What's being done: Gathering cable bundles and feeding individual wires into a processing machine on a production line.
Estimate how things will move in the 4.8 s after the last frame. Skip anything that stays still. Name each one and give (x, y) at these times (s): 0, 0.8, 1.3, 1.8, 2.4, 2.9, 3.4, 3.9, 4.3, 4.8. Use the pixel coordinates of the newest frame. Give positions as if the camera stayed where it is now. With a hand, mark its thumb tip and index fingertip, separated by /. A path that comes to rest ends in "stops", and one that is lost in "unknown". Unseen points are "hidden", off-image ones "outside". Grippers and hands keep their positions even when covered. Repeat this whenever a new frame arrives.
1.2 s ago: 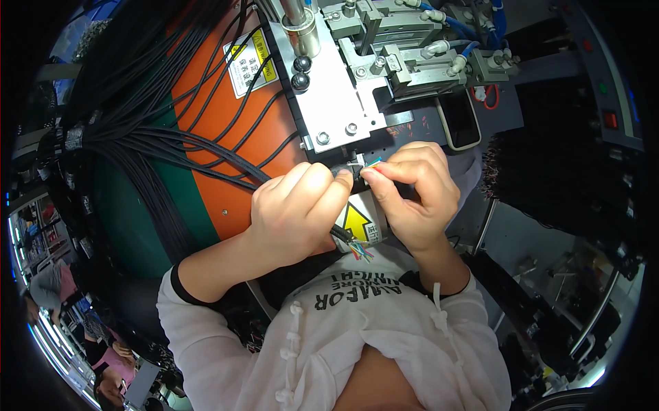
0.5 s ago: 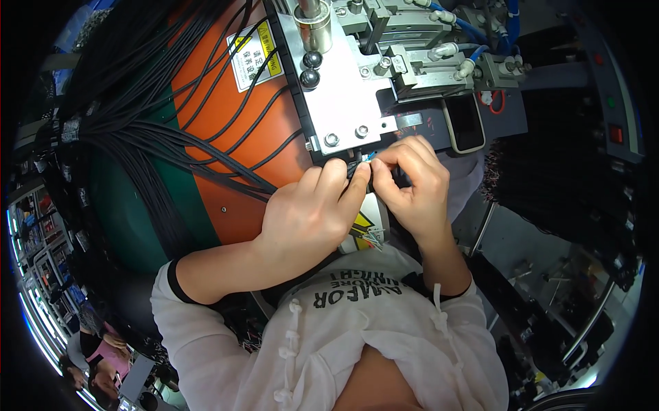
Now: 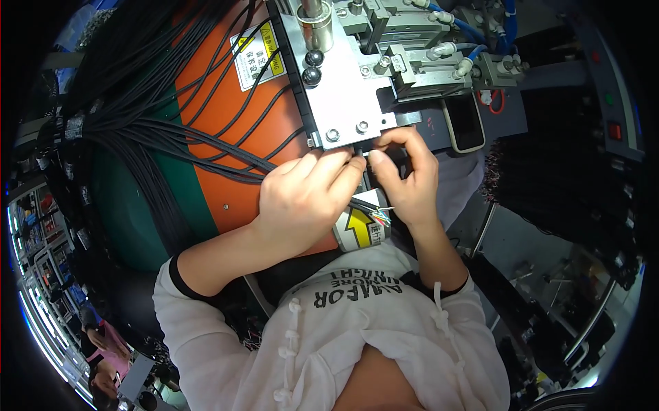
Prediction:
black cable with colored wire ends: (362, 155) (274, 150) stops
black cable with colored wire ends: hidden (393, 189) (369, 183) (377, 171) (356, 160) (355, 162) (278, 149) stops
black cable with colored wire ends: hidden hidden hidden hidden hidden hidden (393, 187) (372, 182) (374, 178) (355, 162)
left hand: (341, 178)/(355, 160) (360, 206)/(368, 179) (356, 197)/(356, 177) (344, 205)/(372, 174) (338, 189)/(364, 161) (327, 190)/(332, 173) (349, 207)/(360, 185) (354, 199)/(359, 175) (339, 200)/(362, 167) (336, 199)/(366, 162)
right hand: (375, 150)/(381, 151) (379, 192)/(388, 177) (369, 179)/(380, 162) (384, 171)/(393, 169) (378, 153)/(381, 154) (374, 157)/(379, 152) (376, 199)/(386, 184) (371, 186)/(382, 169) (386, 177)/(397, 173) (379, 157)/(385, 158)

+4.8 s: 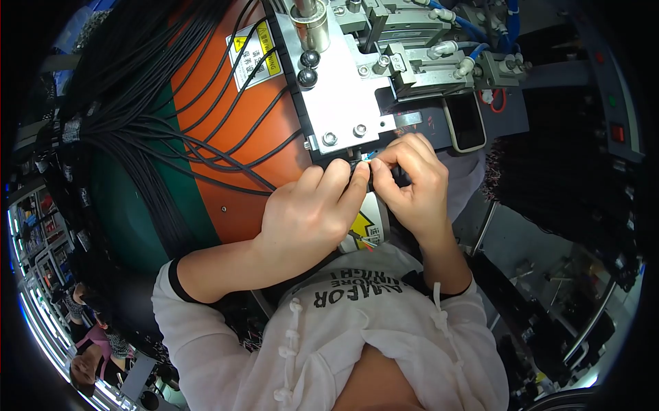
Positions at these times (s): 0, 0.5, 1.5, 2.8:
black cable with colored wire ends: (354, 163) (360, 157) (271, 146) (271, 146)
left hand: (335, 201)/(366, 163) (338, 184)/(356, 163) (341, 192)/(347, 182) (335, 188)/(358, 158)
right hand: (379, 158)/(385, 160) (374, 154)/(380, 156) (365, 185)/(378, 171) (374, 153)/(379, 158)

